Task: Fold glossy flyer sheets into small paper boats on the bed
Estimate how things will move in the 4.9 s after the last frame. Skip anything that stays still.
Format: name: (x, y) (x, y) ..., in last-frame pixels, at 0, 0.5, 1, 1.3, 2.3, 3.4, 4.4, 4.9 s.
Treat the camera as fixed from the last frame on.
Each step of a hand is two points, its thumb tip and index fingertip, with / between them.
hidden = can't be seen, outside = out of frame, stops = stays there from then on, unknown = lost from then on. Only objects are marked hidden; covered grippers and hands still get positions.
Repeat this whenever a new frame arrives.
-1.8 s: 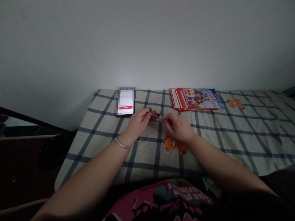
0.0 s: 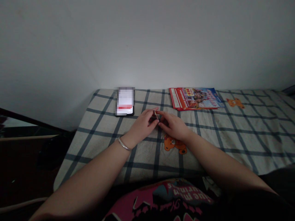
folded flyer paper boat: (157, 117) (157, 117) (158, 117) (159, 118) (159, 124) stops
left hand: (156, 120)/(159, 110) (157, 120)/(160, 109) (157, 120)/(159, 110) (158, 121)/(158, 114) (152, 125)/(157, 125) (156, 125)/(157, 123) (153, 128)/(152, 128) (152, 129)/(155, 126)
right hand: (160, 124)/(156, 114) (160, 124)/(157, 115) (163, 124)/(157, 115) (163, 122)/(158, 114) (164, 124)/(159, 123) (159, 128)/(159, 120) (158, 128)/(167, 125) (159, 128)/(166, 125)

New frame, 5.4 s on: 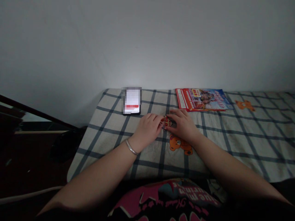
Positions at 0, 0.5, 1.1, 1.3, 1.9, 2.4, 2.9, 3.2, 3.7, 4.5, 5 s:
left hand: (161, 125)/(163, 121) (164, 123)/(165, 124) (164, 122)/(164, 122) (165, 122)/(165, 122) (164, 121)/(164, 122) (160, 118)/(161, 121) (159, 123)/(161, 123) (158, 123)/(161, 123) (161, 129)/(160, 125) (160, 128)/(156, 126) (159, 126)/(156, 123)
right hand: (165, 127)/(167, 117) (167, 124)/(169, 123) (167, 123)/(166, 121) (167, 122)/(166, 122) (167, 121)/(167, 120) (172, 117)/(172, 119) (172, 122)/(167, 122) (172, 121)/(172, 122) (173, 122)/(173, 122) (173, 126)/(174, 125) (171, 126)/(172, 124)

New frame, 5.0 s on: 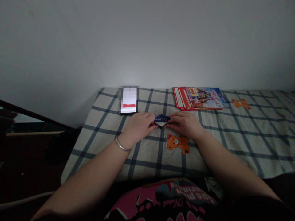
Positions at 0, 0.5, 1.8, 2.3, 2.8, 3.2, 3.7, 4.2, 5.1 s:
left hand: (156, 126)/(153, 122) (158, 127)/(155, 125) (158, 127)/(157, 125) (158, 127)/(154, 126) (156, 125)/(150, 125) (155, 122)/(148, 123) (155, 124)/(155, 115) (159, 128)/(158, 125) (156, 120)/(155, 120)

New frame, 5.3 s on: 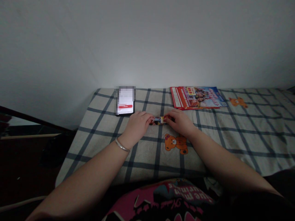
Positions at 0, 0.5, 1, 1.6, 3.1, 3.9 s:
left hand: (151, 118)/(152, 119) (148, 118)/(149, 119) (151, 120)/(154, 122) (155, 123)/(155, 122) stops
right hand: (165, 118)/(164, 119) (170, 116)/(166, 117) (168, 118)/(164, 119) (163, 123)/(163, 123) (171, 114)/(168, 119) (167, 121)/(163, 119)

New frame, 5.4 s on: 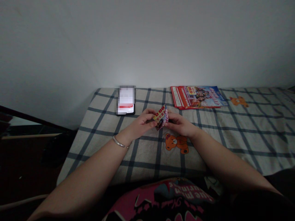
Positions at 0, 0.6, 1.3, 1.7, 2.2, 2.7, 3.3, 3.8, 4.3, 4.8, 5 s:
folded flyer paper boat: (162, 118) (161, 115) (161, 117) (160, 115) (160, 110) (157, 96) (155, 91) (156, 88) stops
left hand: (156, 122)/(159, 123) (151, 119)/(157, 118) (150, 119)/(156, 115) (149, 117)/(154, 108) (149, 119)/(152, 119) (156, 127)/(162, 124) stops
right hand: (164, 125)/(160, 125) (169, 116)/(163, 118) (167, 118)/(167, 115) (166, 123)/(169, 119) (173, 111)/(171, 110) (168, 97)/(166, 97) (165, 93)/(162, 87) (167, 88)/(162, 85) (178, 108)/(179, 99) (187, 108)/(184, 104) (187, 108)/(185, 105)

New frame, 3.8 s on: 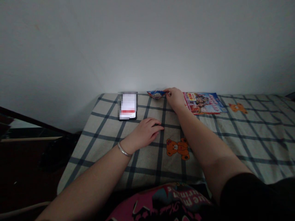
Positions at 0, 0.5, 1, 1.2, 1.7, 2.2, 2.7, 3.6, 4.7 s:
blue and red glossy flyer sheet: (199, 103) (199, 103) (199, 103) (199, 103) (198, 102) (196, 103) (198, 103) (198, 102) (192, 100)
left hand: (158, 132)/(164, 130) (158, 133)/(164, 130) (158, 133)/(164, 130) (158, 133)/(164, 130) (158, 133)/(164, 130) (158, 133)/(164, 130) (158, 133)/(163, 130) (158, 133)/(164, 130) (154, 128)/(161, 116)
right hand: (168, 95)/(164, 91) (179, 113)/(180, 105) (187, 114)/(184, 110) (188, 113)/(186, 111) (190, 111)/(189, 112) (184, 117)/(185, 115) (188, 111)/(186, 106) (188, 113)/(186, 105) (191, 109)/(188, 107)

